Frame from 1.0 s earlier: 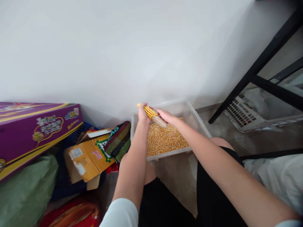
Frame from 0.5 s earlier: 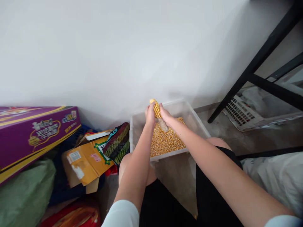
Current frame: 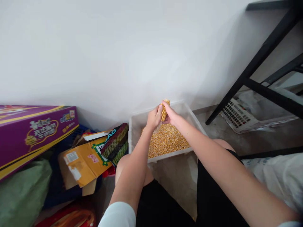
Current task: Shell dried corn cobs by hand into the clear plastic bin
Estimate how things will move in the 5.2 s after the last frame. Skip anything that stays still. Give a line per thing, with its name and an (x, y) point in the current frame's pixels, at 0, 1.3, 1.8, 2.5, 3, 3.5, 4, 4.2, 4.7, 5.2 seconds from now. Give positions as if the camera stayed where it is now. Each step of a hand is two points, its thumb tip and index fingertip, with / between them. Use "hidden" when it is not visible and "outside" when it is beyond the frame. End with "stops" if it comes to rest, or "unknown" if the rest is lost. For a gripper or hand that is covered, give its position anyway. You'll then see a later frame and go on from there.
partly shelled yellow corn cob: (162, 115) (165, 115) (167, 116) (165, 116) (169, 118) (170, 119) (169, 114) (170, 113) (171, 115) (172, 116)
left hand: (162, 107)/(161, 110) (162, 109)/(160, 118) (168, 111)/(164, 120) (160, 109)/(160, 114) (170, 113)/(165, 121) (169, 112)/(167, 120) (167, 108)/(168, 118) (168, 107)/(168, 117) (174, 113)/(173, 118) (173, 118)/(173, 118)
right hand: (162, 102)/(159, 111) (165, 106)/(166, 109) (170, 109)/(170, 110) (171, 106)/(172, 108) (173, 110)/(173, 112) (174, 108)/(174, 109) (171, 105)/(171, 105) (172, 103)/(172, 105) (175, 100)/(175, 103) (175, 102)/(176, 104)

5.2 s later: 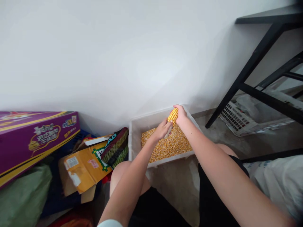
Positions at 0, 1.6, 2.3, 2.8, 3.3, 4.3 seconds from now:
partly shelled yellow corn cob: (171, 120) (165, 124) (165, 124) (165, 124) (166, 124) (170, 123)
left hand: (172, 122)/(173, 122) (166, 124)/(165, 129) (165, 124)/(166, 128) (167, 124)/(166, 129) (167, 125)/(166, 129) (161, 124)/(159, 120)
right hand: (174, 107)/(175, 108) (168, 115)/(167, 117) (168, 115)/(167, 117) (168, 116)/(169, 118) (169, 115)/(170, 118) (175, 111)/(176, 113)

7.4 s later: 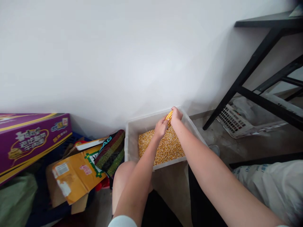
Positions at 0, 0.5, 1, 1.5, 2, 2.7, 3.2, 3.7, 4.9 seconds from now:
right hand: (173, 109)/(172, 111) (173, 110)/(172, 112) (172, 110)/(173, 112) (171, 110)/(171, 112) (171, 112)/(171, 113) (168, 112)/(168, 114) (169, 113)/(169, 115) (167, 112)/(168, 115) (168, 110)/(168, 112)

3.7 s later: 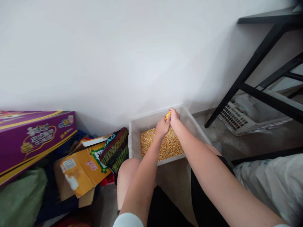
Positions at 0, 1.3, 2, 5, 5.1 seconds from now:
left hand: (170, 117)/(170, 119) (170, 116)/(171, 116) (168, 116)/(169, 113) (171, 111)/(170, 106) (172, 111)/(172, 105)

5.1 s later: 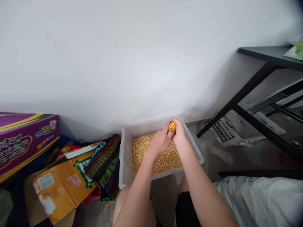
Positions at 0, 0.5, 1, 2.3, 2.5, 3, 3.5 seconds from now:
partly shelled yellow corn cob: (170, 129) (167, 125) (170, 127) (162, 131) stops
left hand: (173, 130)/(172, 121) (171, 125)/(169, 118) (174, 127)/(173, 119) (162, 117)/(165, 117) (162, 117)/(165, 117) (161, 115)/(166, 115) (163, 119)/(161, 114)
right hand: (172, 119)/(173, 122) (170, 117)/(171, 120) (174, 119)/(174, 122) (161, 121)/(161, 114) (161, 122)/(161, 115) (163, 121)/(163, 113) unknown

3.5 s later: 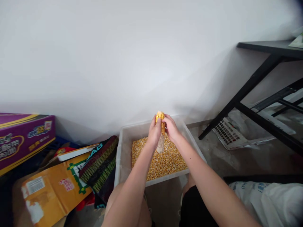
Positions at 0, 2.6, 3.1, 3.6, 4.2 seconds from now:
partly shelled yellow corn cob: (160, 131) (162, 125) (163, 127) (160, 131) (160, 129)
left hand: (160, 118)/(159, 113) (164, 121)/(159, 116) (165, 123)/(161, 118) (160, 123)/(158, 117) (162, 123)/(160, 118)

